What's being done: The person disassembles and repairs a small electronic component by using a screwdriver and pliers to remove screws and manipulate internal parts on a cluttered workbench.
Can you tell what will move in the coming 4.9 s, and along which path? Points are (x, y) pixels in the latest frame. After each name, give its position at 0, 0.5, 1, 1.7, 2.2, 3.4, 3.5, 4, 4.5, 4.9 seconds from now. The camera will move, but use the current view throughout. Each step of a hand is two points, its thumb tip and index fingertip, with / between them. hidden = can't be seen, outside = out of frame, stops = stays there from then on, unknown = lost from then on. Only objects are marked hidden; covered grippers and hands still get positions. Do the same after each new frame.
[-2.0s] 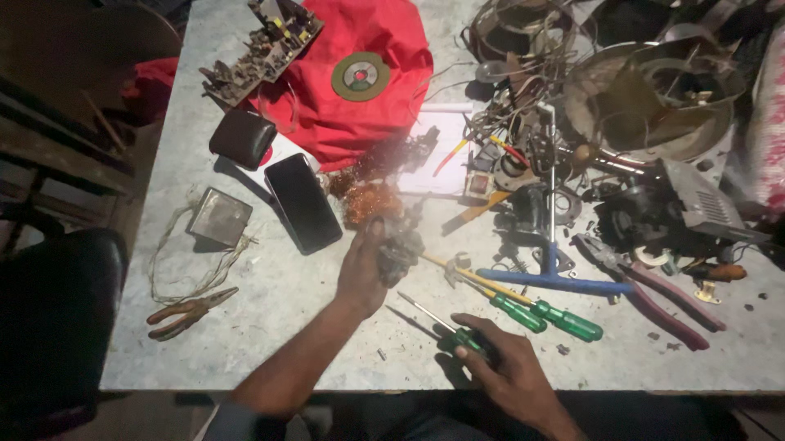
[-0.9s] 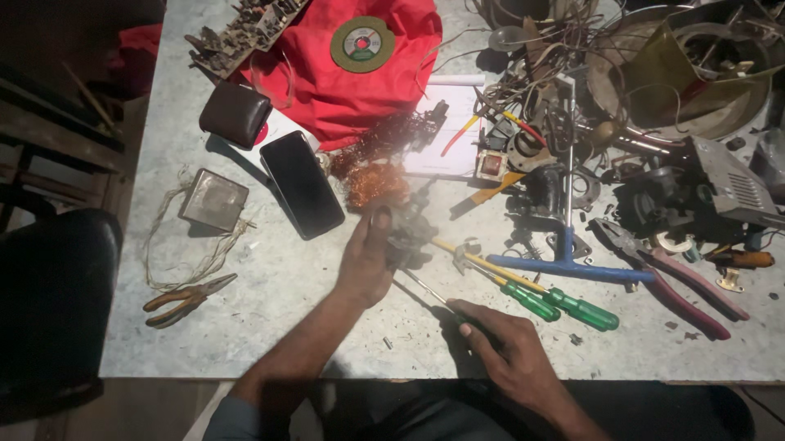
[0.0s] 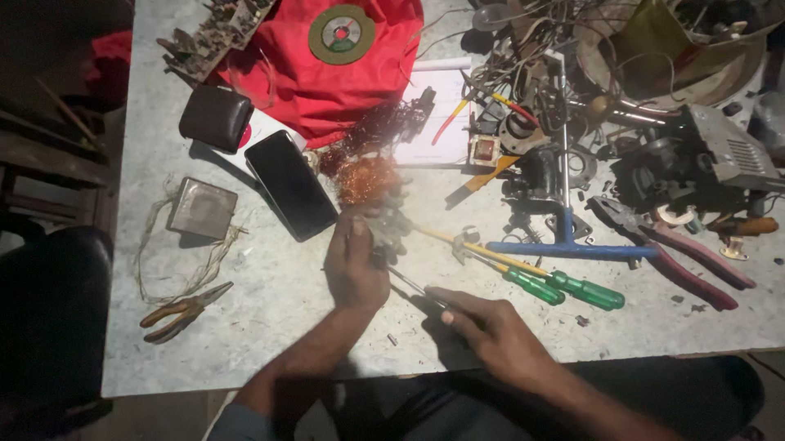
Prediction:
grey metal carburetor-like component: (388, 229) (389, 230) (384, 232) (387, 235) (390, 232) (389, 220) (388, 215) (438, 186) (449, 145) (448, 144)
green-handled screwdriver with steel shaft: (442, 305) (433, 302) (431, 304) (431, 305) (441, 310) (450, 297) (449, 298) (508, 267) (518, 228) (517, 225)
left hand: (356, 220)/(376, 214) (359, 217)/(383, 215) (349, 220)/(377, 218) (354, 224)/(377, 218) (354, 229)/(383, 218) (352, 216)/(365, 201) (359, 216)/(375, 198) (409, 177)/(438, 162) (415, 128)/(442, 117) (411, 125)/(435, 88)
right hand: (445, 318)/(432, 292) (442, 317)/(427, 293) (437, 320)/(421, 291) (445, 328)/(432, 294) (447, 319)/(424, 304) (469, 326)/(452, 289) (473, 330)/(453, 288) (509, 269)/(505, 285) (516, 230)/(518, 226) (524, 254)/(520, 208)

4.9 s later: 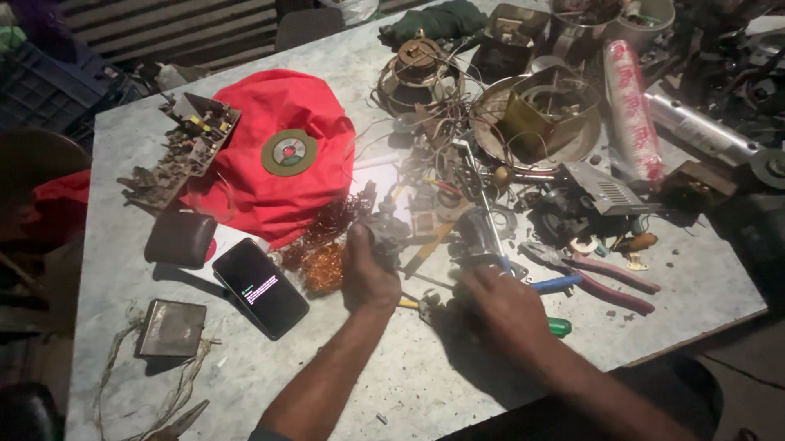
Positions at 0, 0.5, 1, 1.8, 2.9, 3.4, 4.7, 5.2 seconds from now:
green-handled screwdriver with steel shaft: (459, 290) (457, 284) (455, 285) (450, 287) (460, 283) (459, 287) (429, 272) (433, 280)
left hand: (355, 227)/(368, 196) (353, 227)/(362, 193) (381, 241)/(369, 225) (350, 230)/(368, 218) (379, 236)/(381, 224) (368, 236)/(376, 221) (364, 236)/(379, 223) (356, 231)/(380, 214)
right hand: (472, 314)/(456, 275) (465, 301)/(468, 273) (455, 292)/(459, 277) (469, 298)/(450, 278) (473, 300)/(463, 268) (474, 305)/(463, 281) (409, 276)/(412, 272) (419, 277)/(414, 259)

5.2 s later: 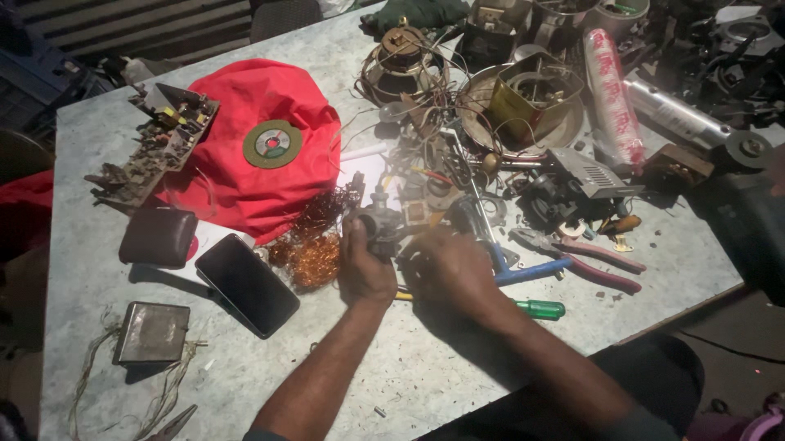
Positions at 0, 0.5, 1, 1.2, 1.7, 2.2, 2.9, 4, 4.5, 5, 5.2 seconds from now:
grey metal carburetor-like component: (380, 228) (379, 232) (374, 227) (379, 229) (391, 225) (396, 215) (387, 232) (385, 229) (380, 234) (379, 236) (369, 243)
green-handled screwdriver with steel shaft: (429, 269) (453, 299) (467, 300) (481, 279) (483, 278) (487, 300) (515, 295) (482, 282) (501, 314) (486, 332) (486, 332)
long yellow-shaft screwdriver with green handle: (521, 307) (521, 307) (521, 307) (521, 307) (521, 307) (521, 307) (521, 307) (521, 307) (521, 307) (521, 307) (505, 295)
left hand: (350, 223)/(372, 205) (340, 228)/(355, 213) (336, 219)/(358, 202) (337, 220)/(356, 202) (369, 221)/(366, 186) (390, 209)/(365, 179) (362, 214)/(380, 201) (350, 223)/(371, 214) (354, 218)/(381, 210) (347, 212)/(370, 210) (341, 227)/(364, 221)
right hand: (415, 268)/(410, 249) (463, 285)/(462, 268) (495, 317)/(490, 288) (493, 297)/(500, 275) (497, 300)/(502, 281) (497, 320)/(511, 303) (517, 312)/(516, 289) (467, 304)/(464, 270) (505, 337)/(489, 302) (511, 323)/(509, 292) (536, 319)/(520, 290)

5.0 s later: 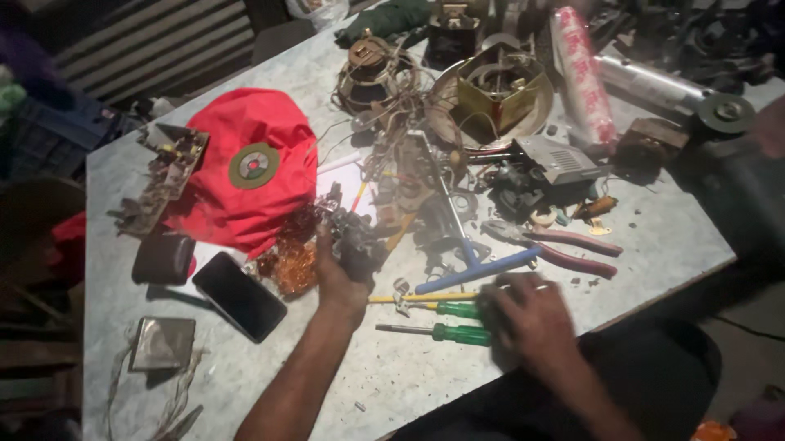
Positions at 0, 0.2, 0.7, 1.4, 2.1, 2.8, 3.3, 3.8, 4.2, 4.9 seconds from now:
grey metal carburetor-like component: (355, 243) (342, 250) (343, 308) (352, 314) (366, 299) (342, 319) (349, 315) (353, 312) (353, 310) (346, 314)
long yellow-shaft screwdriver with green handle: (454, 296) (454, 296) (494, 288) (537, 288) (552, 405) (562, 263) (473, 402) (456, 407) (453, 414) (447, 435)
left hand: (319, 223)/(343, 218) (312, 238)/(337, 230) (336, 309)/(311, 280) (361, 322)/(320, 280) (390, 304)/(356, 264) (325, 285)/(331, 281) (326, 288)/(326, 276) (348, 288)/(327, 280) (349, 291)/(328, 279) (341, 299)/(320, 279)
right hand: (488, 319)/(481, 289) (517, 314)/(497, 285) (553, 317)/(543, 287) (590, 319)/(590, 304) (610, 424)/(621, 403) (625, 309)/(624, 299) (532, 432)/(517, 407) (513, 439)/(500, 419) outside/(493, 429) outside

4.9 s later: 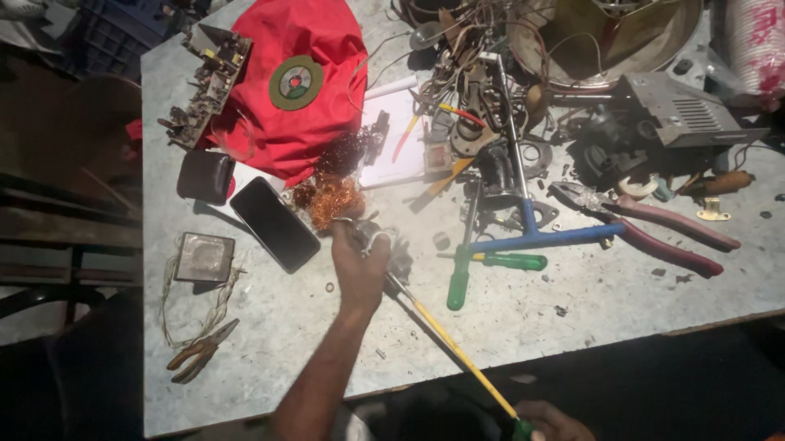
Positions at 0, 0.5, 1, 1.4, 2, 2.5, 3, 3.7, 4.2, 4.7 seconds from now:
long yellow-shaft screwdriver with green handle: (478, 374) (479, 365) (471, 368) (461, 379) (465, 387) (475, 383) (483, 385) (497, 381) (514, 359) (517, 344)
left hand: (384, 238)/(364, 213) (382, 235)/(363, 212) (382, 224)/(364, 210) (367, 232)/(366, 223) (369, 244)/(363, 231) (372, 244)/(361, 229) (372, 246)/(362, 231) (368, 244)/(358, 232) (366, 243)/(355, 225) (367, 241)/(359, 223)
right hand: (528, 421)/(521, 412) (528, 418)/(520, 402) (526, 411)/(512, 398) (515, 421)/(503, 401) (524, 436)/(520, 423) outside/(527, 424) (541, 430)/(538, 428) (540, 435)/(545, 410) (578, 419)/(578, 386) (559, 389)/(566, 352)

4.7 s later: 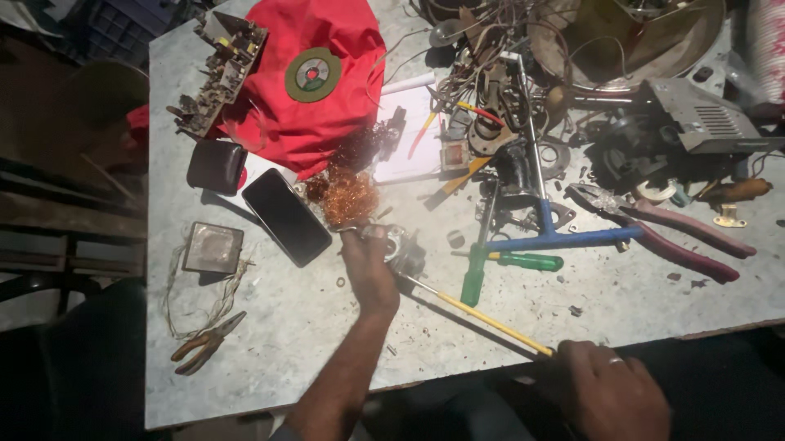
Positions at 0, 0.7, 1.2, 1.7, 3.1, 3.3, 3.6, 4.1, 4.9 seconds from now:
grey metal carburetor-like component: (400, 251) (404, 247) (403, 244) (405, 244) (399, 235) (397, 232) (403, 236) (402, 243) (404, 244)
long yellow-shaft screwdriver with green handle: (525, 339) (536, 328) (543, 318) (554, 295) (605, 298) stops
left hand: (379, 233)/(370, 215) (391, 236)/(372, 215) (393, 234)/(372, 216) (392, 232)/(371, 216) (394, 224)/(372, 208) (395, 223)/(375, 207) (397, 219)/(376, 209) (366, 217)/(380, 196) (396, 218)/(384, 202)
right hand: (564, 386)/(572, 349) (549, 355)/(556, 320) (551, 331)/(550, 304) (540, 302)/(548, 285) (418, 279)/(412, 252) (421, 275)/(421, 255) (452, 265)/(451, 244) (428, 267)/(430, 244) (547, 274)/(537, 235)

